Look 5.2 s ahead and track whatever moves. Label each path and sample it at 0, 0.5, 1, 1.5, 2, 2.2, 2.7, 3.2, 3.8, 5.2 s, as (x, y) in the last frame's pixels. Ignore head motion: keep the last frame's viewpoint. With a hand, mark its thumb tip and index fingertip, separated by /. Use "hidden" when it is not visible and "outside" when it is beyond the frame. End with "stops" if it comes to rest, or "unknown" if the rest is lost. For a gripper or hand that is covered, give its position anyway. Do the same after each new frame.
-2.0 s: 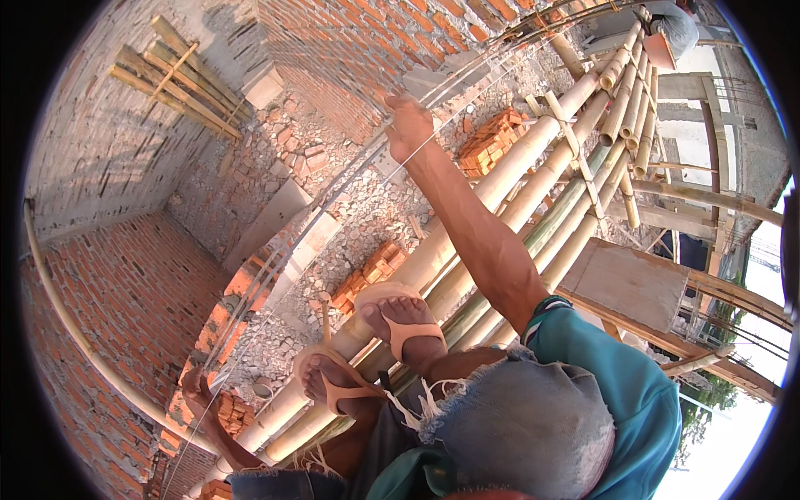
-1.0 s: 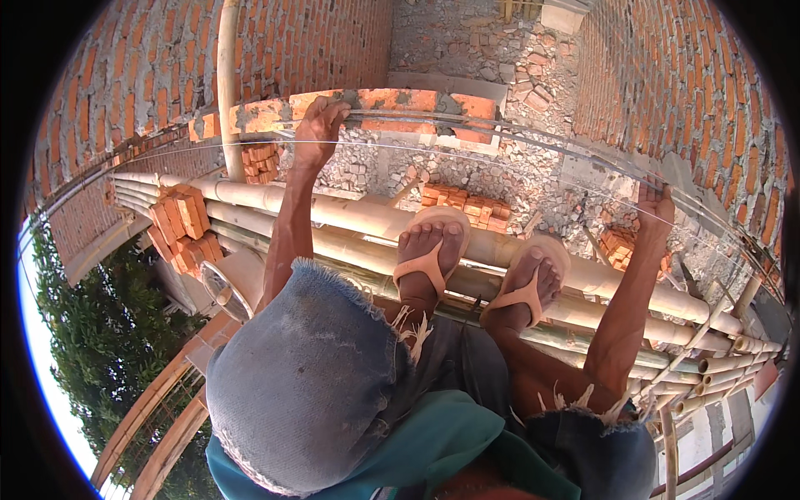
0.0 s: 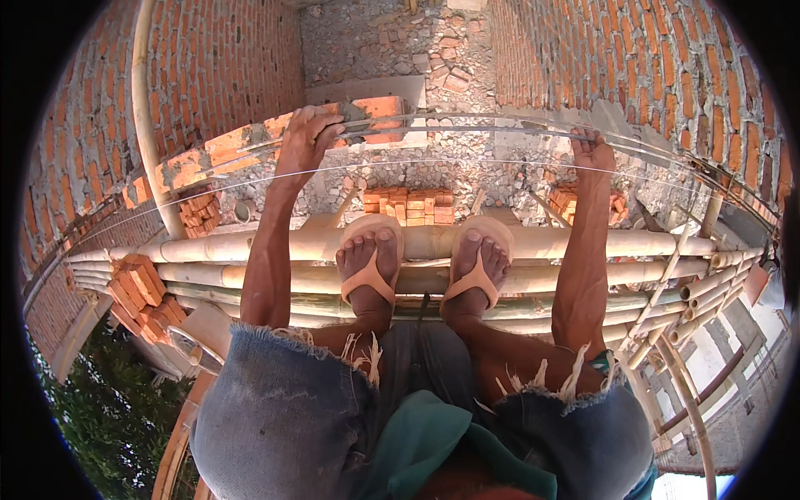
steel rebar rod with hooked end: (469, 116) (469, 119) (507, 117) (515, 113) (522, 113) (521, 109) (526, 113) (524, 110) (538, 120) (511, 78)
left hand: (339, 128)/(337, 119) (335, 129)/(332, 125) (331, 120)/(327, 113) (328, 121)/(325, 115) (326, 120)/(324, 118) (326, 119)/(325, 118) (328, 119)/(325, 118) (327, 118)/(326, 118) (326, 119)/(317, 117) (270, 69)/(268, 67)
right hand: (601, 137)/(592, 127) (597, 136)/(587, 127) (598, 138)/(591, 130) (610, 131)/(606, 124) (611, 134)/(607, 127) (612, 135)/(607, 127) (610, 135)/(605, 128) (612, 138)/(607, 132) (616, 137)/(620, 144) (567, 93)/(573, 106)

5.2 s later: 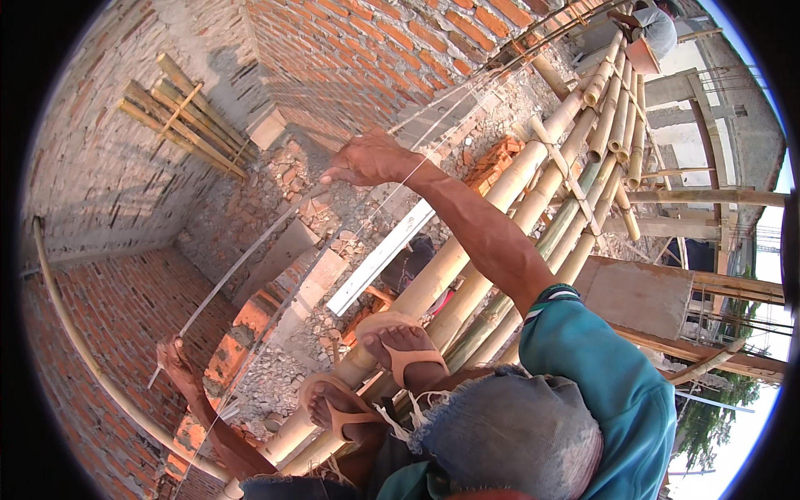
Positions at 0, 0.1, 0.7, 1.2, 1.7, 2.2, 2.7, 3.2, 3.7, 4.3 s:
steel rebar rod with hooked end: (294, 210) (294, 206) (282, 240) (277, 274) (323, 253) (409, 300) (573, 270) (658, 253) (609, 345) (499, 297)
left hand: (177, 340)/(176, 338) (181, 338)/(181, 337) (202, 348)/(202, 346) (222, 359)/(218, 358) (199, 383)/(196, 382) (231, 354)/(217, 339) (250, 332)/(217, 301) (265, 344)/(238, 312) (254, 348)/(229, 320) (341, 364)/(350, 341)
right hand: (324, 182)/(347, 175) (324, 178)/(348, 169) (356, 172)/(369, 161) (357, 181)/(364, 164) (346, 246)/(362, 223) (497, 284)/(512, 274) (434, 346)/(444, 339) (405, 356)/(412, 344) (523, 315)/(529, 315) (680, 180)/(667, 200)

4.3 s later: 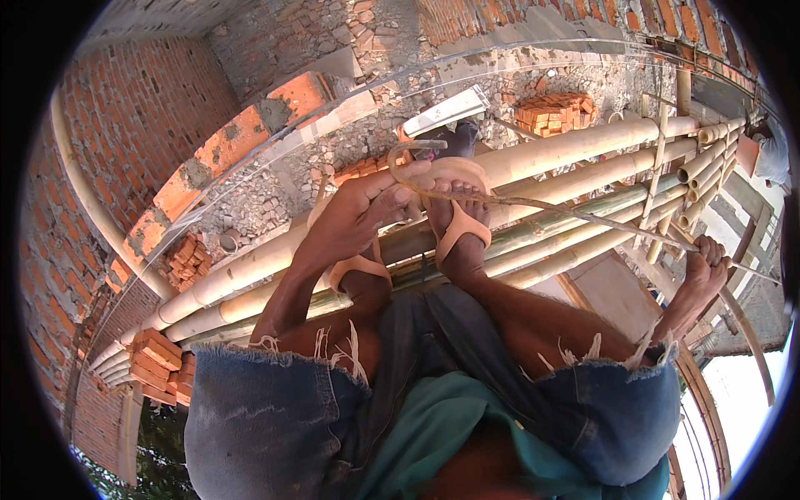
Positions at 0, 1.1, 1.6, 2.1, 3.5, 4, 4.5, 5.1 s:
steel rebar rod with hooked end: (594, 219) (590, 172) (569, 139) (565, 120) (574, 131) (591, 135) (568, 125) (594, 138)
left hand: (406, 191)/(419, 171) (381, 129)/(393, 131) (355, 133)/(353, 127) (346, 155)/(341, 147) (307, 186)/(304, 179) (318, 178)/(317, 173) (190, 241)/(192, 242) (185, 232)/(189, 227)
right hand: (738, 259)/(725, 261) (743, 217)/(734, 205) (702, 166)/(689, 151) (604, 109)/(580, 107) (608, 120)/(586, 127) (652, 132)/(628, 138) (619, 114)/(599, 116) (605, 126)/(586, 130)

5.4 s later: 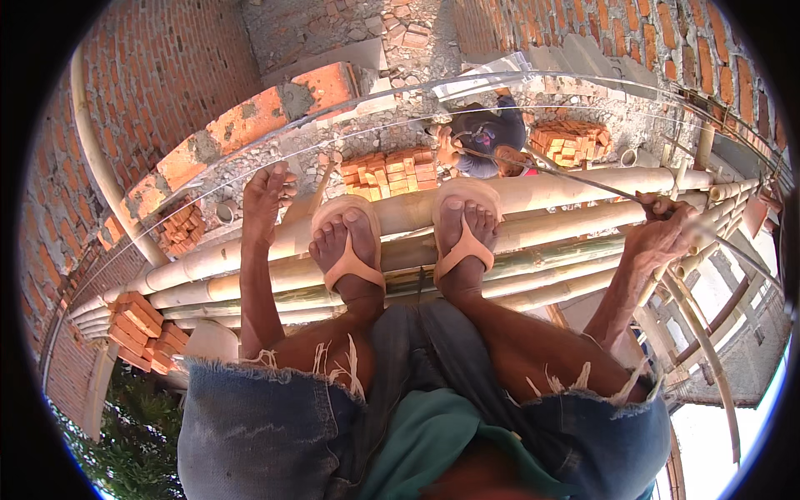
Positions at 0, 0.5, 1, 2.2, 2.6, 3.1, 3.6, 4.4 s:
steel rebar rod with hooked end: (631, 197) (546, 185) (514, 173) (428, 81) (449, 75) (455, 80) (424, 75) (413, 88)
left hand: (278, 166)/(286, 168) (356, 145)/(360, 151) (279, 156)/(293, 156) (141, 196)/(154, 192) (164, 155)/(173, 155) (171, 144)/(177, 139) (182, 133)/(183, 133) (192, 136)/(191, 135)
right hand: (696, 211)/(669, 207) (709, 212)/(701, 212) (674, 167)/(670, 173) (533, 67)/(524, 70) (557, 63)/(554, 63) (569, 64)/(559, 65) (589, 80)/(582, 81) (570, 79)/(562, 75)

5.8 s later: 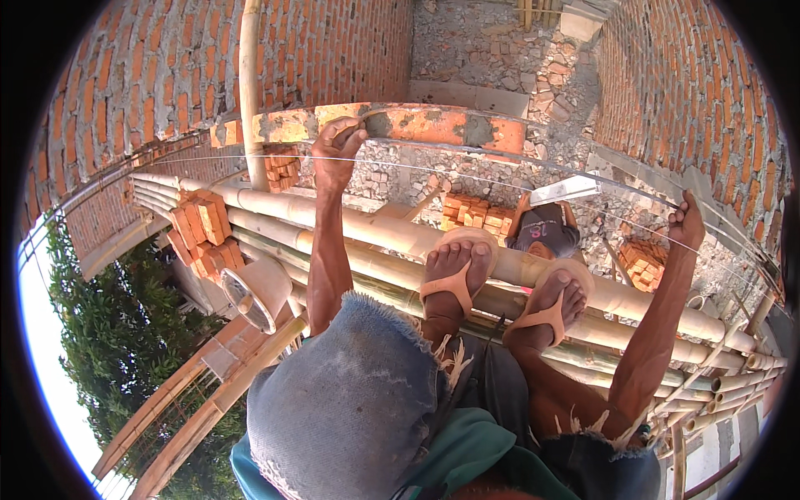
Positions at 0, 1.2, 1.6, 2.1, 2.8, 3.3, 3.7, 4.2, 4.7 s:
steel rebar rod with hooked end: (569, 171) (601, 168) (619, 152) (618, 152) (583, 142) stops
left hand: (364, 133)/(358, 122) (353, 116)/(349, 119) (349, 116)/(347, 115) (347, 116)/(344, 117) (360, 119)/(358, 119) (363, 113)/(358, 113) (366, 122)/(351, 127) stops
right hand: (687, 188)/(684, 193) (691, 209)/(685, 205) (707, 219)/(704, 202) (709, 223)/(706, 203) (717, 225)/(713, 208) stops

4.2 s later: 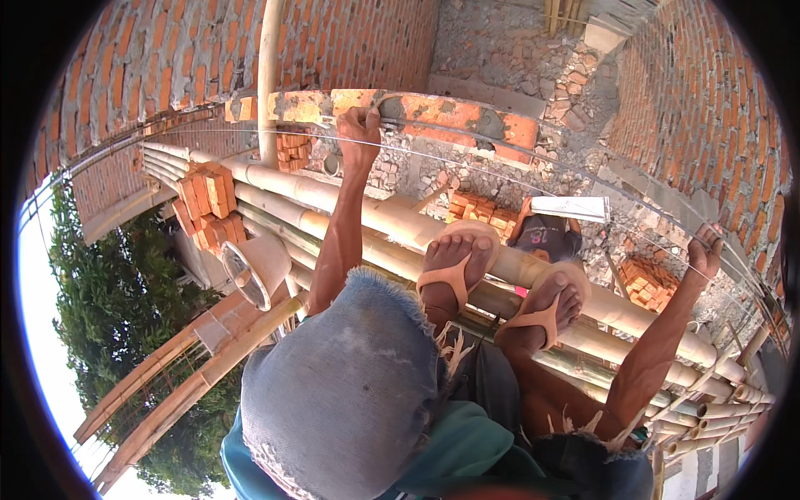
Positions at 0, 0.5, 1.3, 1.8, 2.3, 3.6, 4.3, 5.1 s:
steel rebar rod with hooked end: (594, 147) (595, 150) (592, 151) (591, 152) (591, 153) (602, 164) (590, 149) (619, 174)
left hand: (375, 109)/(368, 118) (375, 111)/(369, 121) (372, 113)/(366, 120) (373, 116)/(367, 120) (372, 112)/(368, 118) (363, 105)/(360, 111) (373, 103)/(372, 112) (445, 181)/(445, 171)
right hand: (720, 243)/(719, 231) (719, 244)/(719, 232) (720, 241)/(718, 234) (720, 247)/(718, 237) (720, 245)/(719, 237) (660, 265)/(655, 260) (696, 230)/(684, 221) (651, 300)/(648, 288)

